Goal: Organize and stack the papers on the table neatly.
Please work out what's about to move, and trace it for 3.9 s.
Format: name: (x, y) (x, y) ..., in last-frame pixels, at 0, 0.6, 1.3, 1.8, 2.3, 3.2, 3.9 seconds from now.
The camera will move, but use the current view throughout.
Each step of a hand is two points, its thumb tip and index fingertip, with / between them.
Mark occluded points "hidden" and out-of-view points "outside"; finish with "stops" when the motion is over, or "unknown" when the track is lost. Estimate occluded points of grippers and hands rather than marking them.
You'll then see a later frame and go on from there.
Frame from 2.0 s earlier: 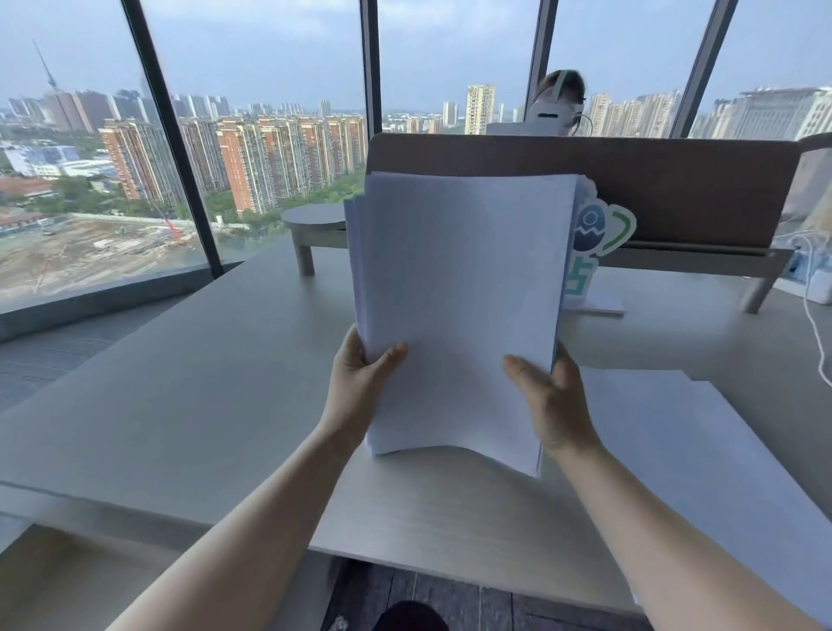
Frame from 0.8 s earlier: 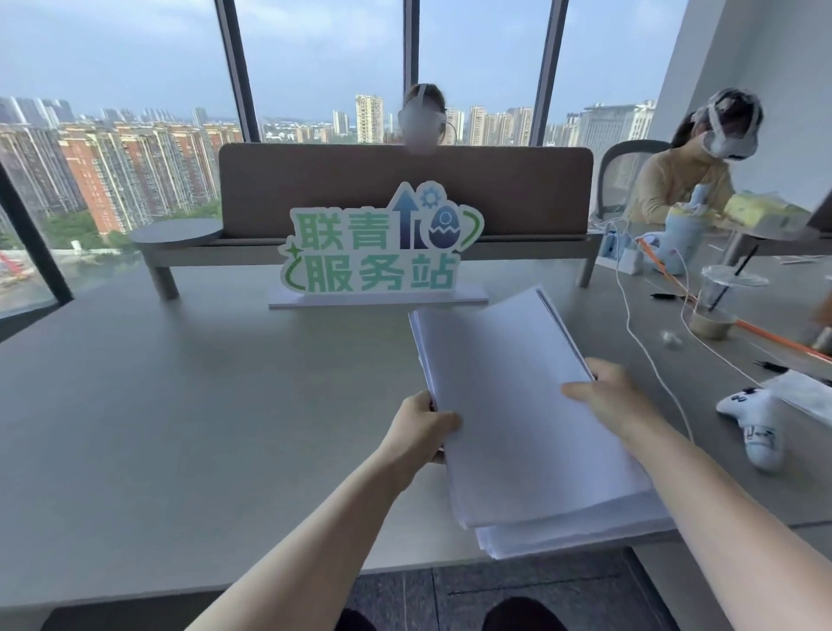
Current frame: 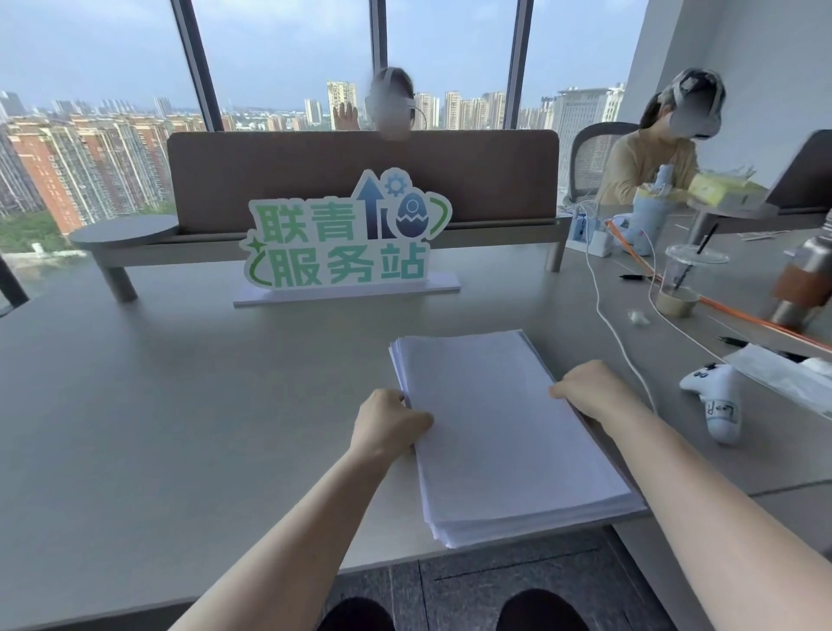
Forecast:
stack of white paper: (501, 425) (466, 423) (455, 408) (412, 309) (388, 314) (373, 304) (386, 267)
stack of white paper: (533, 523) (485, 526) (474, 522) hidden hidden hidden hidden
left hand: (427, 423)/(425, 423) (398, 422)/(394, 411) (389, 406)/(374, 395) (367, 327)/(358, 320) (338, 354)/(328, 341) (342, 368)/(328, 358) (306, 334)/(296, 323)
right hand: (558, 398)/(579, 390) (513, 388)/(532, 393) (500, 377)/(503, 357) (473, 311)/(485, 287) (448, 331)/(454, 309) (432, 335)/(433, 326) (427, 346)/(443, 323)

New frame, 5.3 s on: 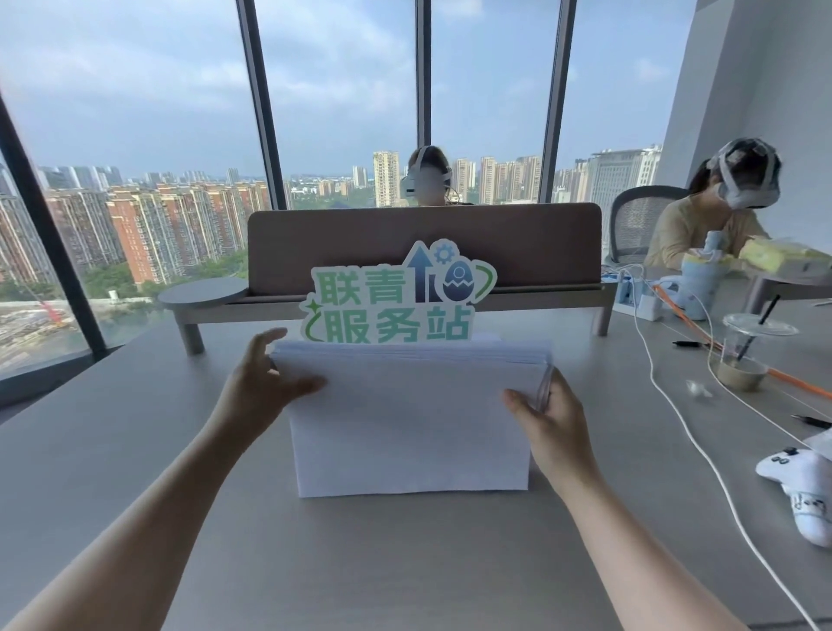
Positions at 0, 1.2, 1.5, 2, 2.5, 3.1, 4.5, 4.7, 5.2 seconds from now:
stack of white paper: (412, 419) (418, 411) (423, 394) (419, 394) (426, 411) (415, 412) (405, 419) stops
left hand: (329, 383)/(293, 335) (345, 434)/(333, 409) (347, 430)/(341, 418) (339, 464)/(341, 453) (354, 459)/(346, 446) (343, 428)/(332, 418) (322, 410)/(311, 392) (319, 409)/(314, 390) (310, 393)/(311, 381)
right hand: (504, 397)/(513, 385) (502, 410)/(508, 397) (505, 404)/(506, 390) (514, 392)/(509, 373) (516, 422)/(513, 406) (492, 417)/(500, 397) (527, 308)/(551, 362) (521, 322)/(538, 355) (524, 338)/(503, 341)

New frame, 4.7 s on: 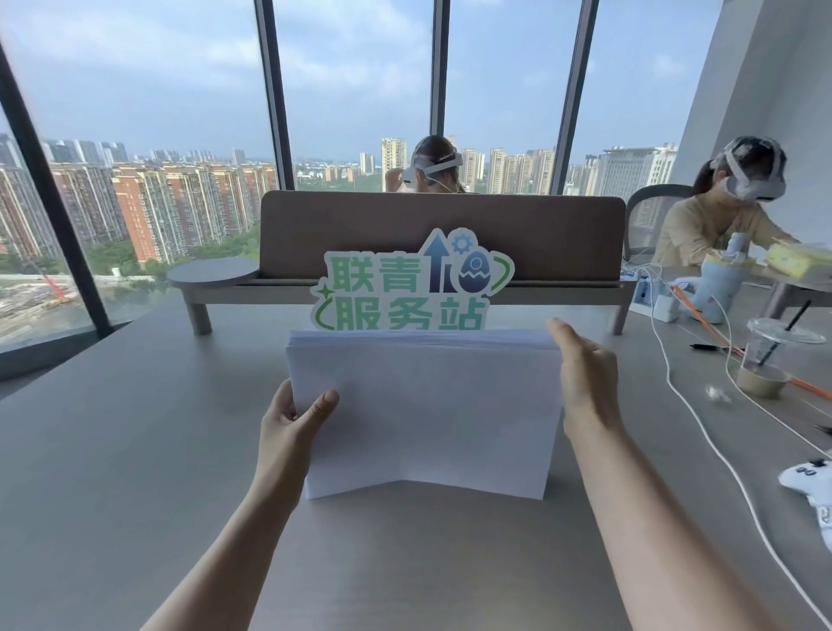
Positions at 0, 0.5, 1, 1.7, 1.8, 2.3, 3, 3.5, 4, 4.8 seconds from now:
left hand: (338, 397)/(331, 377) (330, 381)/(330, 368) (325, 324)/(324, 323) (337, 371)/(308, 317) (350, 398)/(314, 330) (344, 415)/(337, 391) (355, 461)/(343, 446) (341, 439)/(329, 415) (354, 439)/(338, 406) (340, 440)/(331, 422)
right hand: (550, 317)/(568, 352) (553, 334)/(531, 336) (546, 332)/(527, 343) (540, 340)/(526, 350) (539, 338)/(525, 348) (508, 422)/(505, 398) (487, 444)/(491, 431) (488, 442)/(485, 423) (483, 440)/(478, 419) (490, 442)/(487, 423)

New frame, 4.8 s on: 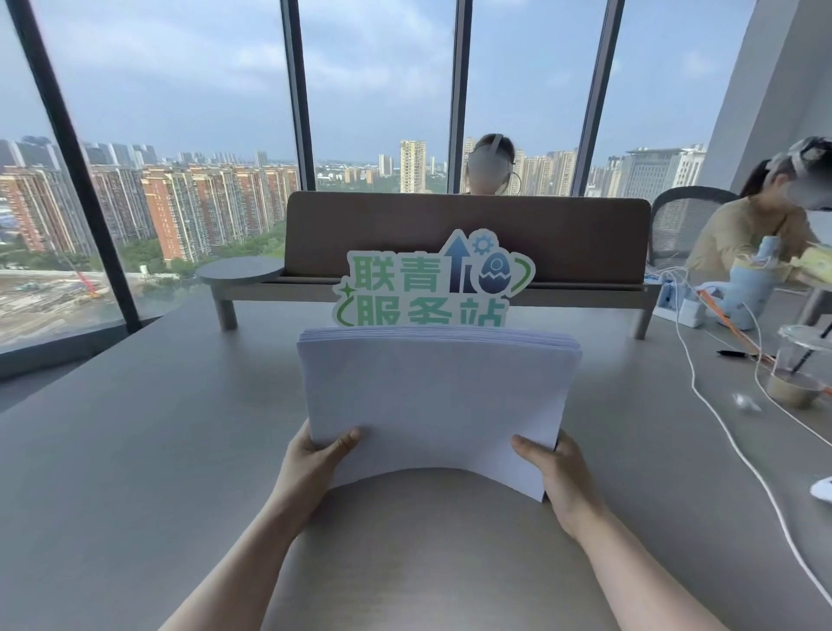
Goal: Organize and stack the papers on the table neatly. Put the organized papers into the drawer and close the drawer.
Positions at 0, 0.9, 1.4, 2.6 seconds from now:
stack of white paper: (437, 406) (249, 406) outside outside
left hand: (362, 433)/(353, 415) (125, 453)/(127, 452) outside outside
right hand: (509, 440)/(507, 422) (364, 406)/(354, 392) (118, 476)/(92, 454) outside

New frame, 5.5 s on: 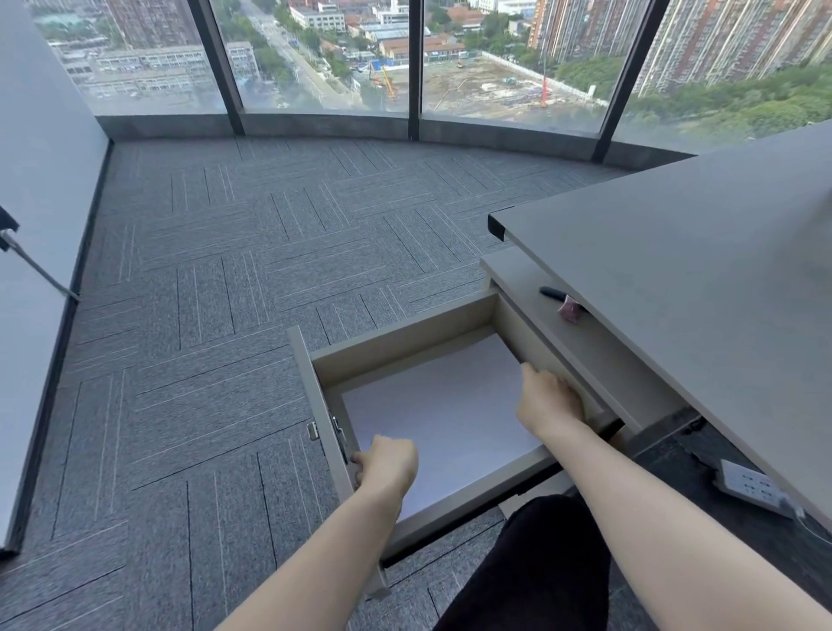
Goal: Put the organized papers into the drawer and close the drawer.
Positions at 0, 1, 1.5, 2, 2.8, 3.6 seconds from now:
stack of white paper: (442, 419) (407, 506) (407, 506) (407, 506) (407, 506) hidden
beige cabinet drawer: (449, 423) (449, 423) (442, 431) (456, 421) (500, 388) (534, 361)
left hand: (399, 450)/(381, 446) (301, 426)/(306, 404) (317, 438)/(332, 409) (344, 435)/(368, 420) (449, 394)/(466, 370) (533, 372)/(554, 360)
right hand: (538, 394)/(530, 377) (447, 527)/(431, 547) (342, 594)/(383, 560) (393, 558)/(413, 544) (522, 485)/(547, 528) (611, 436)/(617, 482)

